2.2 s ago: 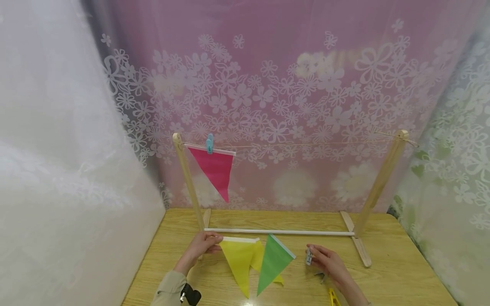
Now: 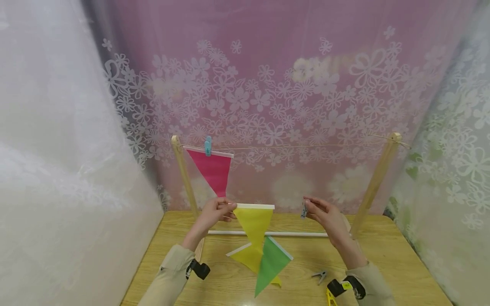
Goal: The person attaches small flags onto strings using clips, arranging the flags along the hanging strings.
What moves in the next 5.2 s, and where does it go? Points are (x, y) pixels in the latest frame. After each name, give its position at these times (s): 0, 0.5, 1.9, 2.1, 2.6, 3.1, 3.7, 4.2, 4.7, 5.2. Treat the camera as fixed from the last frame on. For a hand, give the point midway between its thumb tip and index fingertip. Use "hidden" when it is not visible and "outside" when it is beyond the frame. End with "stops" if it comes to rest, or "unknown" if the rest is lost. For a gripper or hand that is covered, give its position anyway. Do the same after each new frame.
yellow triangular flag: (256, 222) (258, 210) (262, 178) (263, 176) stops
gray clothespin: (304, 208) (299, 190) (280, 129) (276, 129) (266, 134) (259, 138) (258, 146) (258, 149) stops
left hand: (242, 206) (242, 193) (243, 164) (244, 162) (243, 160) (244, 160) (245, 158) (244, 157) stops
right hand: (310, 200) (305, 180) (287, 119) (282, 119) (271, 124) (264, 129) (261, 135) (260, 139) stops

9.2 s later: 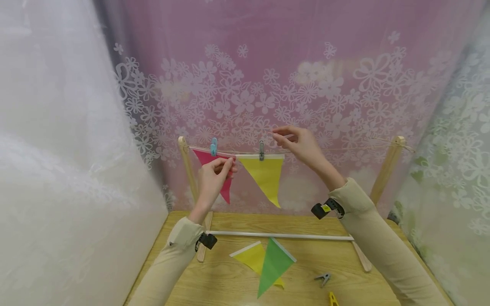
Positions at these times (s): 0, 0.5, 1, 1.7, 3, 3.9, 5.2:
yellow triangular flag: (253, 258) (253, 258) (253, 258) (253, 258) (254, 255) (252, 249) (261, 250)
gray clothespin: (324, 278) (324, 278) (324, 278) (324, 278) (322, 276) (321, 274) (318, 262)
left hand: (241, 162) (244, 176) (252, 202) (247, 231) (241, 253) (239, 241) (248, 232)
right hand: (278, 135) (306, 142) (319, 182) (323, 231) (321, 282) (316, 276) (318, 258)

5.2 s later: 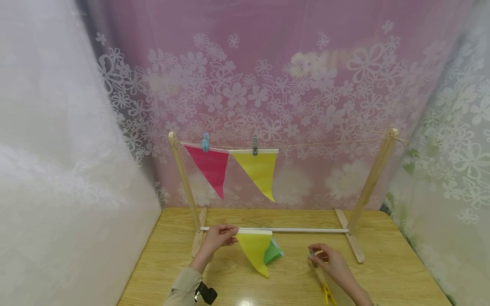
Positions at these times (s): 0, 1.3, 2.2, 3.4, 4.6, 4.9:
yellow triangular flag: (256, 247) (282, 238) (297, 215) (309, 185) (310, 172) (310, 172)
gray clothespin: (312, 256) (328, 226) (341, 197) (333, 146) (312, 132) (310, 135)
left hand: (243, 228) (266, 218) (279, 195) (288, 168) (288, 156) (289, 156)
right hand: (312, 251) (334, 215) (344, 187) (338, 137) (316, 122) (313, 125)

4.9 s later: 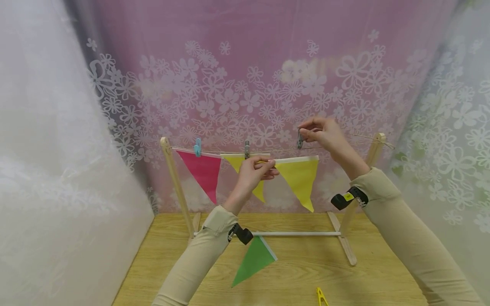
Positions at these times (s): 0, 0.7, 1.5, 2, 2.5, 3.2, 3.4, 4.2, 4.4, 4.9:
gray clothespin: (299, 140) (298, 148) stops
right hand: (303, 130) (301, 137) (300, 140) stops

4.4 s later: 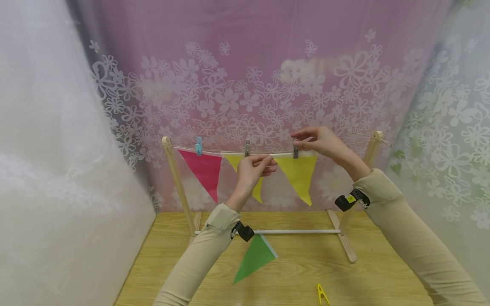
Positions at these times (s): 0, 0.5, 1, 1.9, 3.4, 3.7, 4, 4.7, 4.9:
left hand: (277, 156) (275, 156) (273, 158) (273, 174) (265, 238) (264, 248) (264, 256) (265, 262) (267, 264)
right hand: (298, 140) (298, 140) (298, 141) (336, 147) (334, 237) (326, 255) (322, 270) (323, 287) (323, 290)

